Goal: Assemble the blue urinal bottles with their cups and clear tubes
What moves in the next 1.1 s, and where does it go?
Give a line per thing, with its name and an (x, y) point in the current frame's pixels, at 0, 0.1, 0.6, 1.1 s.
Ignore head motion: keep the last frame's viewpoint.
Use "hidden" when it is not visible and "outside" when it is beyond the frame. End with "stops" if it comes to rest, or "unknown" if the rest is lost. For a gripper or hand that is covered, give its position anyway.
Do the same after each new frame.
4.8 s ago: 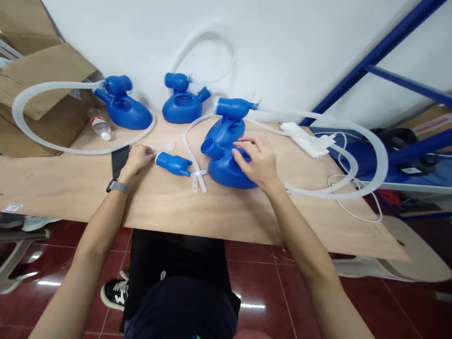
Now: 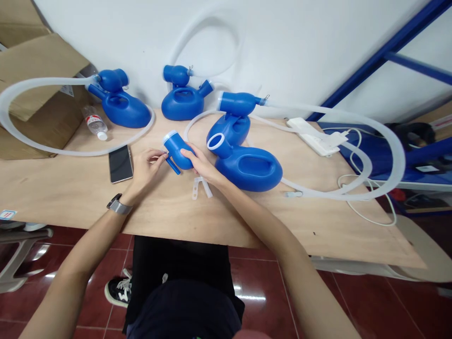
translucent cup rim: (169, 137) (170, 136) (171, 137) (159, 141)

